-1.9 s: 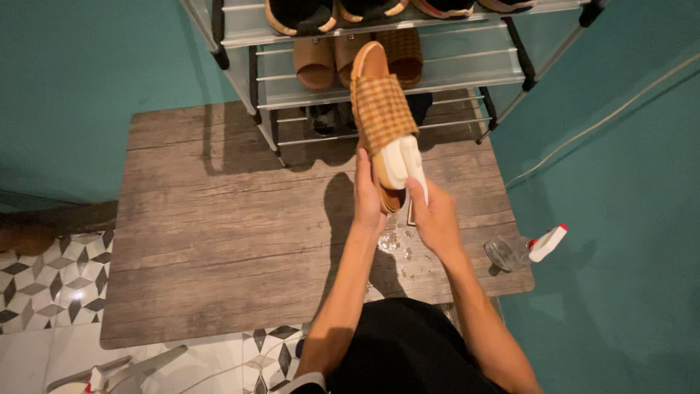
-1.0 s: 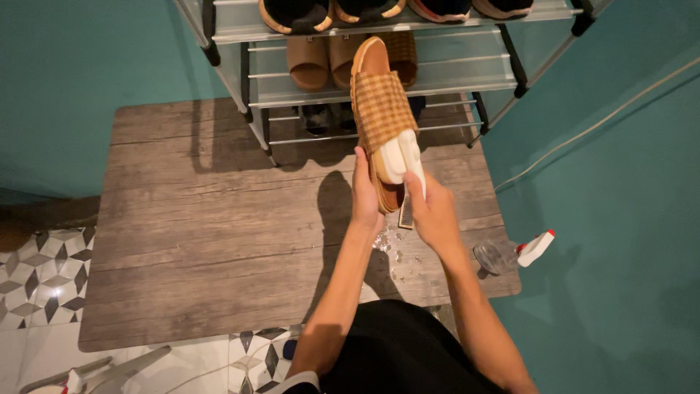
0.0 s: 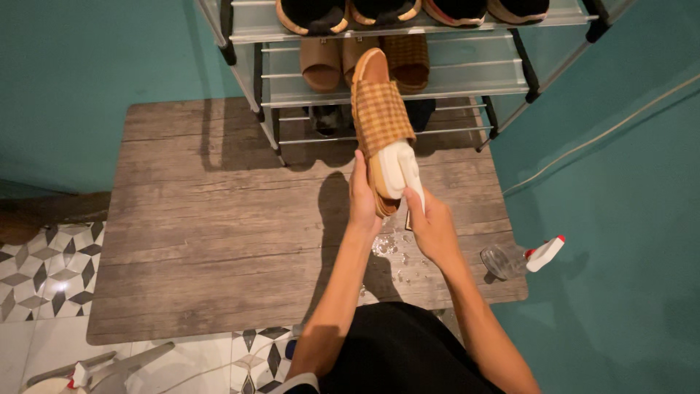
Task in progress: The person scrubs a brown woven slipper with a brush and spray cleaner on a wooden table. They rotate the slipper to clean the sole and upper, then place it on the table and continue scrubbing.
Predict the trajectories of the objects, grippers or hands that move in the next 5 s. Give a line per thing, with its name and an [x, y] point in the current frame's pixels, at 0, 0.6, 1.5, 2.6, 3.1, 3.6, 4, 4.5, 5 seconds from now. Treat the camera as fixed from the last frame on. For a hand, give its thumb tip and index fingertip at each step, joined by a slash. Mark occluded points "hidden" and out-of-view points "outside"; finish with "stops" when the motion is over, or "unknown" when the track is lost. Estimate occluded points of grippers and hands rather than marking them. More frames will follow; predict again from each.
brown woven slipper: [382, 126] [349, 120] [393, 202] [341, 152] [333, 144] [317, 121] [323, 115] [332, 117] [335, 123]
white sponge brush with handle: [399, 171] [426, 204] [505, 90] [469, 143] [448, 147] [414, 192] [417, 198] [410, 200] [407, 197]
left hand: [356, 154]/[383, 144] [323, 139]/[350, 126] [342, 195]/[363, 197] [346, 199]/[355, 156] [326, 162]/[366, 131] [292, 156]/[344, 113] [302, 146]/[356, 116] [312, 146]/[362, 122] [314, 147]/[362, 125]
right hand: [407, 191]/[401, 195] [451, 234]/[444, 245] [472, 145]/[475, 151] [425, 177]/[436, 179] [402, 187]/[414, 184] [448, 217]/[439, 233] [453, 220]/[443, 238] [445, 221]/[437, 237] [443, 223]/[428, 237]

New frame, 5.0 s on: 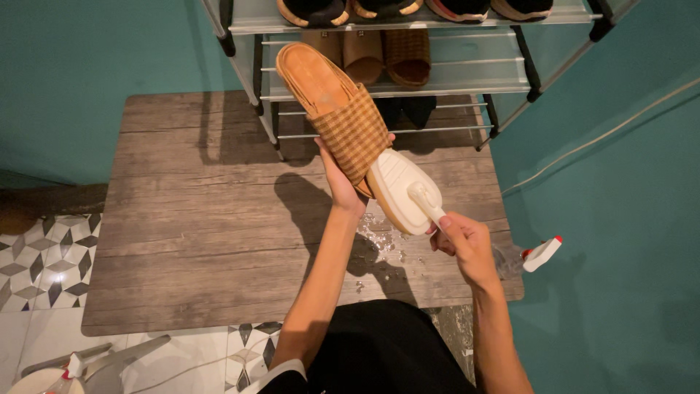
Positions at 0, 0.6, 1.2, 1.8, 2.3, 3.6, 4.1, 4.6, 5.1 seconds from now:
brown woven slipper: [338, 117] [339, 111] [339, 108] [349, 112] [358, 112] [354, 126] [351, 130] [359, 128] [362, 130]
white sponge brush with handle: [408, 193] [396, 203] [406, 195] [399, 200] [398, 194] [409, 206] [419, 200] [419, 194] [419, 193]
left hand: [316, 140]/[364, 120] [319, 141]/[365, 126] [321, 134]/[362, 117] [327, 132]/[379, 126] [334, 135]/[385, 128] [331, 144]/[379, 135] [331, 150]/[368, 133] [339, 149]/[388, 136] [342, 149]/[387, 136]
right hand: [443, 218]/[429, 233] [427, 227]/[419, 240] [433, 222]/[423, 238] [430, 230]/[420, 243] [429, 220]/[420, 235] [435, 239]/[424, 253] [435, 232]/[422, 249] [433, 226]/[423, 243] [436, 222]/[426, 238]

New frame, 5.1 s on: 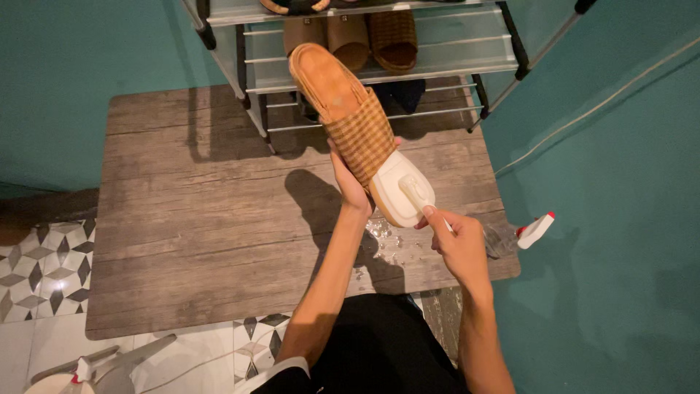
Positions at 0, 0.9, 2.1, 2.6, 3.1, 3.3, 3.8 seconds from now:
brown woven slipper: [348, 120] [323, 121] [359, 156] [375, 146] [377, 143] [378, 146] [362, 139]
white sponge brush with handle: [404, 188] [401, 196] [442, 194] [431, 188] stops
left hand: [327, 142]/[374, 125] [306, 143]/[343, 124] [341, 161]/[385, 162] [356, 158]/[380, 149] [359, 156]/[388, 152] [359, 158]/[391, 158] [344, 149]/[385, 149]
right hand: [429, 211]/[419, 228] [422, 223]/[415, 236] [437, 210]/[441, 214] [437, 198]/[428, 196] [427, 189]/[412, 183] [420, 189]/[404, 180] [412, 185]/[396, 177]

